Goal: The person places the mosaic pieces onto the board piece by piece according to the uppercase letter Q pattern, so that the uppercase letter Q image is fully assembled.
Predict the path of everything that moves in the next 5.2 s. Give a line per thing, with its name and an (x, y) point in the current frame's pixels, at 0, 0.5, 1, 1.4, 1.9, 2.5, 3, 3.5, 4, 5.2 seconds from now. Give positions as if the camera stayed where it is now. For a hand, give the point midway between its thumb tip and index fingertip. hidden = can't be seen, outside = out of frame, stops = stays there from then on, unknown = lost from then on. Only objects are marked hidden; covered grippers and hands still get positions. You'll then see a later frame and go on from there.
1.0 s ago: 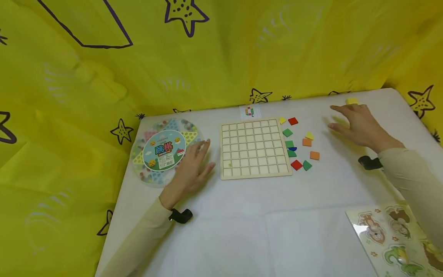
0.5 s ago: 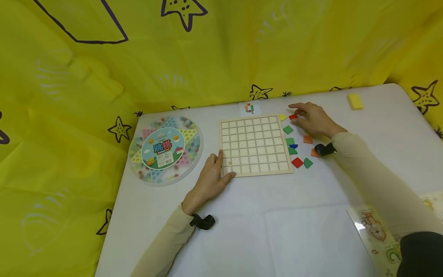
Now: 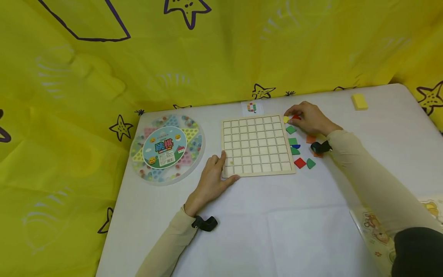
yellow quarter-circle tile: (286, 119) (287, 120) (288, 114) (275, 117) (259, 121) (244, 127) stops
right hand: (291, 118) (292, 120) (293, 114) (280, 116) (264, 121) (249, 127) (248, 129) (248, 129) (259, 121) (300, 119)

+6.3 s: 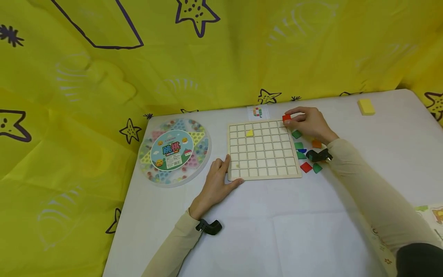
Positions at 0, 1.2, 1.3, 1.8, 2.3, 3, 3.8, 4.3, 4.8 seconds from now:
red square tile: (287, 118) (258, 131) stops
yellow quarter-circle tile: (319, 137) (319, 137) (319, 137) (319, 137) (319, 137) (319, 137) (320, 132) (320, 131) (311, 126)
right hand: (288, 119) (262, 132) (261, 131) (262, 132) (283, 124) (321, 135) (324, 130) (323, 131) (313, 125)

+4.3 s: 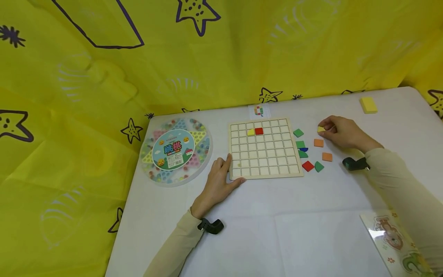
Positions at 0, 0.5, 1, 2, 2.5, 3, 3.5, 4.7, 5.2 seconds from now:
yellow quarter-circle tile: (321, 129) (312, 125) (292, 122) (267, 129) stops
right hand: (324, 130) (314, 124) (294, 122) (269, 129) (271, 130) (271, 130) (292, 124) (309, 138) (308, 130)

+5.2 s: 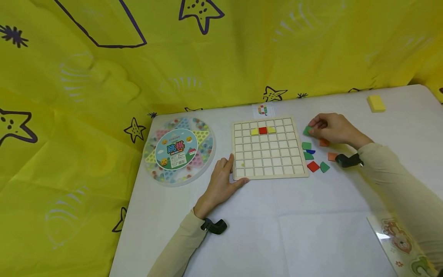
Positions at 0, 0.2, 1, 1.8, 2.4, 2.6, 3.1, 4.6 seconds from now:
green square tile: (307, 131) (305, 125) (283, 131) (273, 136) stops
green square tile: (307, 145) (307, 145) (307, 145) (307, 145) (307, 145) (307, 145) (307, 145) (300, 133)
right hand: (313, 129) (310, 123) (288, 131) (279, 137) (278, 137) (281, 135) (303, 139) (301, 134)

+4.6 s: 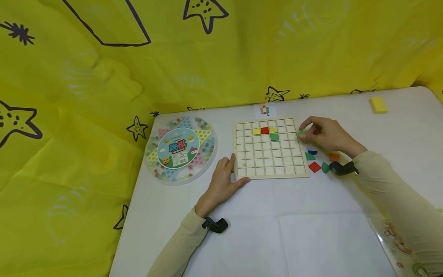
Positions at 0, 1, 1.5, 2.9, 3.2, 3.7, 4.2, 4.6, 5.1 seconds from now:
green square tile: (302, 133) (276, 142) stops
orange square tile: hidden hidden hidden (327, 145) (327, 143) (327, 140) (314, 133) (293, 130) (273, 128)
right hand: (303, 134) (283, 144) (281, 146) (317, 138) (326, 143) (331, 141) (315, 134) (299, 130) (279, 129)

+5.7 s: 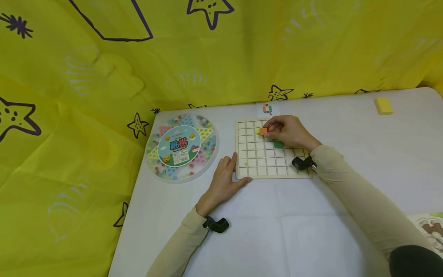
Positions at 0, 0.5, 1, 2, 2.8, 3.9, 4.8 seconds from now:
orange square tile: (339, 158) (339, 158) (339, 158) hidden (339, 158) (331, 150) (296, 142)
right hand: (269, 133) (265, 137) (265, 137) (286, 137) (337, 154) (330, 149) (300, 144)

